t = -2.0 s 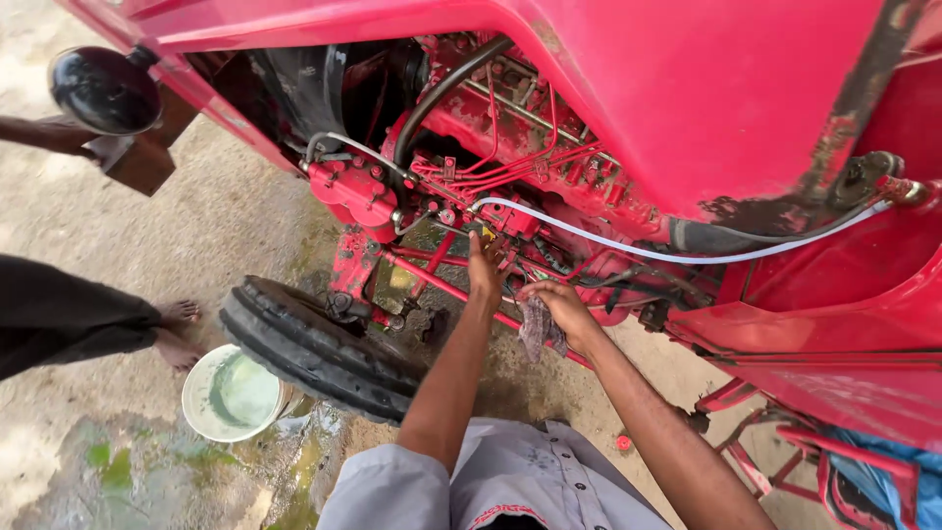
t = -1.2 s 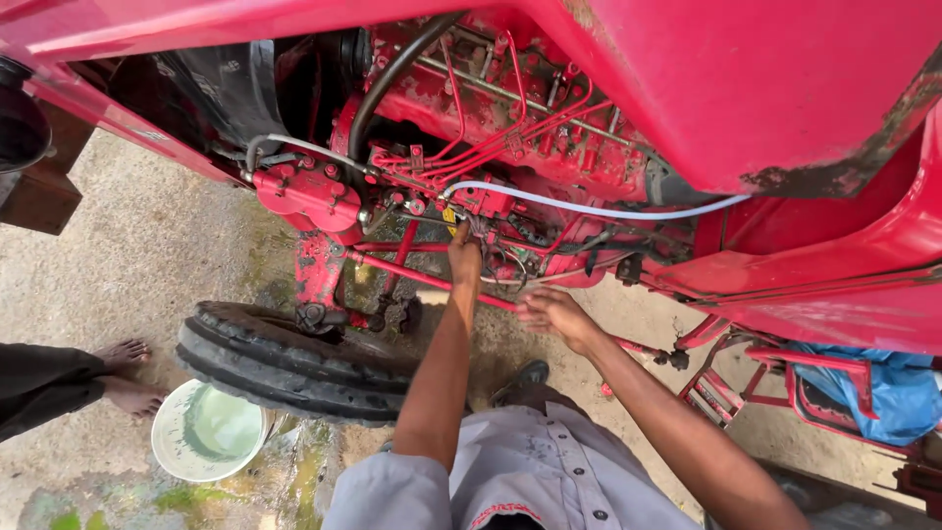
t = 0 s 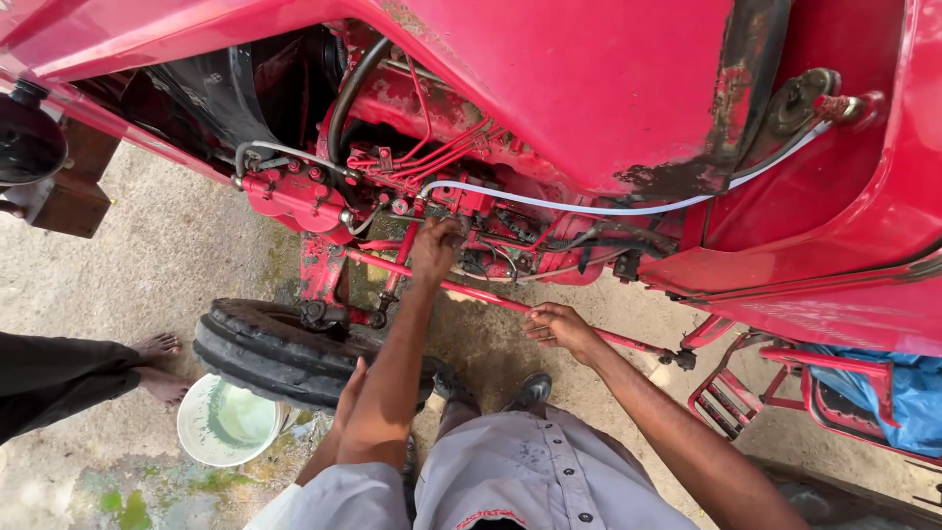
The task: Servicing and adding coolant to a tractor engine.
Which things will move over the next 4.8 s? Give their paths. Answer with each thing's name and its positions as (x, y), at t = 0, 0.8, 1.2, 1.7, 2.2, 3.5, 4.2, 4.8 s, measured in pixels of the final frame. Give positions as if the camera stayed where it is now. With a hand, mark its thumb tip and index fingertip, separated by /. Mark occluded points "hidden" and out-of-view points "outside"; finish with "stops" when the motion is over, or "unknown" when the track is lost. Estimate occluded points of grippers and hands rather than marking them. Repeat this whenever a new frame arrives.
purple-grey cloth rag: (450, 228) (471, 248) (844, 269) outside stops
small white drain plug: hidden hidden outside outside outside outside outside (790, 263)
left hand: (449, 236)/(457, 224) (468, 253)/(475, 250) (767, 290)/(764, 268) outside outside (671, 15)/outside outside (833, 279)/(857, 239)
right hand: (535, 313)/(527, 316) (546, 312)/(537, 308) (852, 284)/(855, 249) outside outside (694, 45)/(687, 6) outside (858, 253)/(821, 240)

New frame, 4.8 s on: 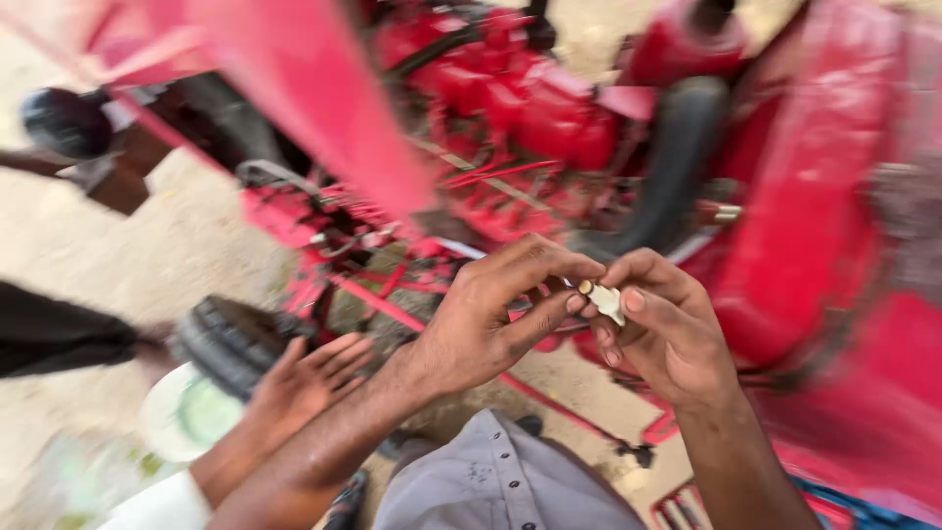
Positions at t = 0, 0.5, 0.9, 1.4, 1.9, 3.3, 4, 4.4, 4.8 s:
small white drain plug: (605, 300) (383, 272) (342, 239) (189, 286) (244, 264) hidden hidden hidden hidden
left hand: (578, 306)/(598, 273) (330, 292)/(324, 272) (243, 253)/(258, 263) (114, 285)/(119, 267) (176, 244)/(185, 241) (324, 202)/(327, 188) stops
right hand: (638, 294)/(617, 279) (383, 267)/(370, 262) (321, 230)/(303, 248) (177, 278)/(169, 282) (230, 260)/(231, 260) (352, 188)/(351, 179) (344, 181)/(345, 177) stops

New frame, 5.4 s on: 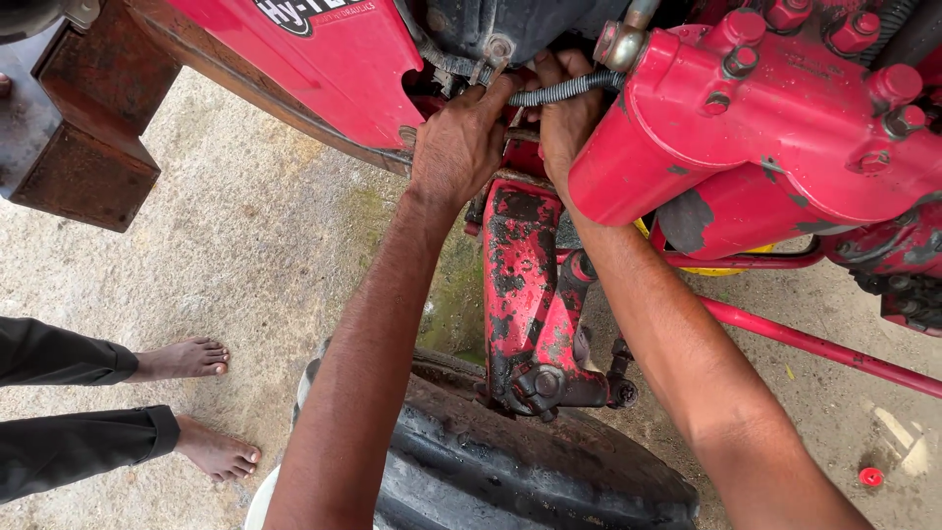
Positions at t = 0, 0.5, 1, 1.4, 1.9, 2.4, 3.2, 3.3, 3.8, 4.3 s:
right hand: (541, 53)/(538, 62) (543, 59)/(539, 52) (535, 59)/(535, 51) (534, 70)/(538, 50) (540, 50)/(525, 57) (533, 51)/(530, 57) (530, 62)/(527, 62) (528, 64)/(530, 56) (529, 57)/(517, 64) (533, 53)/(516, 76)

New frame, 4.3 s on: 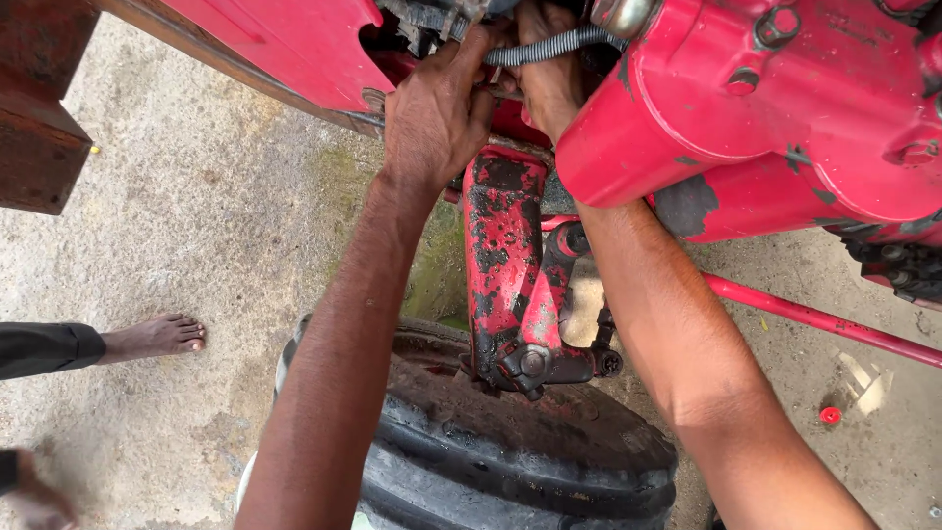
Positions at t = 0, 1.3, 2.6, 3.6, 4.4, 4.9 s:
left hand: (477, 96)/(487, 38) (478, 98)/(489, 38) (470, 106)/(473, 57) (473, 114)/(468, 56) (473, 111)/(468, 51) (484, 122)/(484, 53)
right hand: (520, 0)/(501, 28) (497, 21)/outside (509, 15)/(504, 41) (510, 2)/(504, 28) (505, 24)/(486, 30) (516, 54)/(517, 24)

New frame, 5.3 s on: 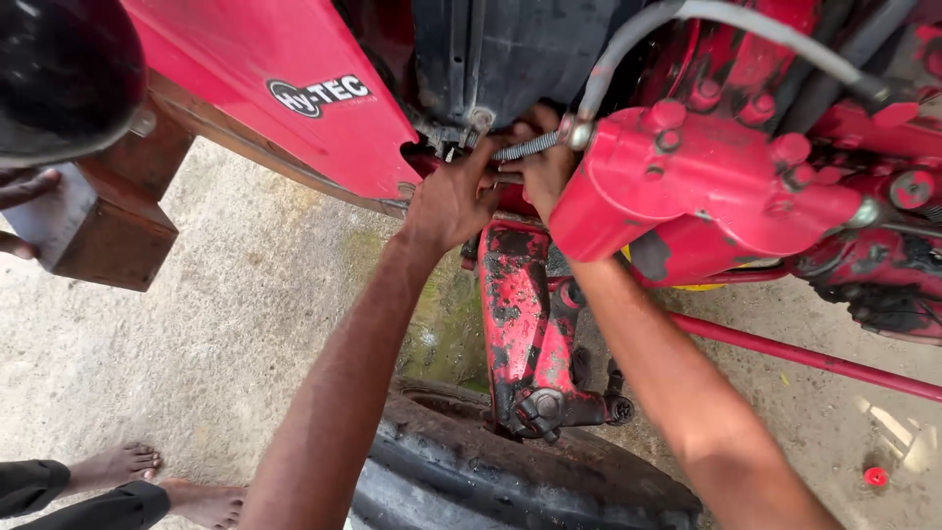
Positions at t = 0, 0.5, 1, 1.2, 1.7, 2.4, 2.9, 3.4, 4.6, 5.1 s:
left hand: (489, 185)/(491, 139) (485, 204)/(487, 147) (482, 207)/(495, 157) (485, 209)/(495, 159) (484, 217)/(486, 160) outside unknown
right hand: (512, 132)/(513, 105) (514, 121)/(505, 143) (515, 119)/(511, 143) (516, 121)/(513, 144) (533, 164)/(510, 177) unknown

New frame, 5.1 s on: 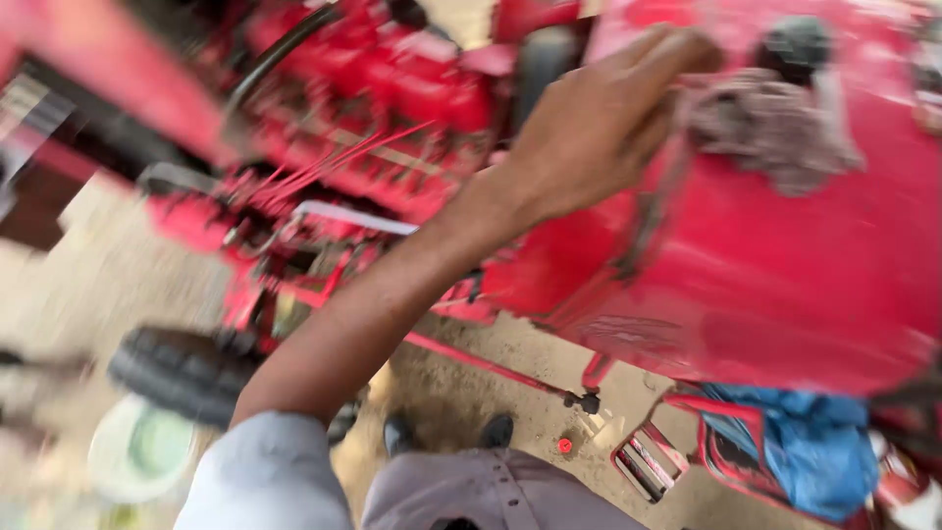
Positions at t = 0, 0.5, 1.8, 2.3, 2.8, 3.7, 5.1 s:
white plastic jar: (513, 183) (254, 266) (161, 416) (83, 385) (9, 381) (40, 93) outside
left hand: (666, 97)/(703, 53) (77, 361)/outside (145, 399)/(133, 400) (83, 402)/(74, 408) outside outside outside
right hand: (799, 84)/(820, 75) (216, 323)/(198, 289) (141, 405)/(143, 387) (73, 376)/(82, 359) (2, 326)/(41, 325) (49, 95)/(29, 96) outside

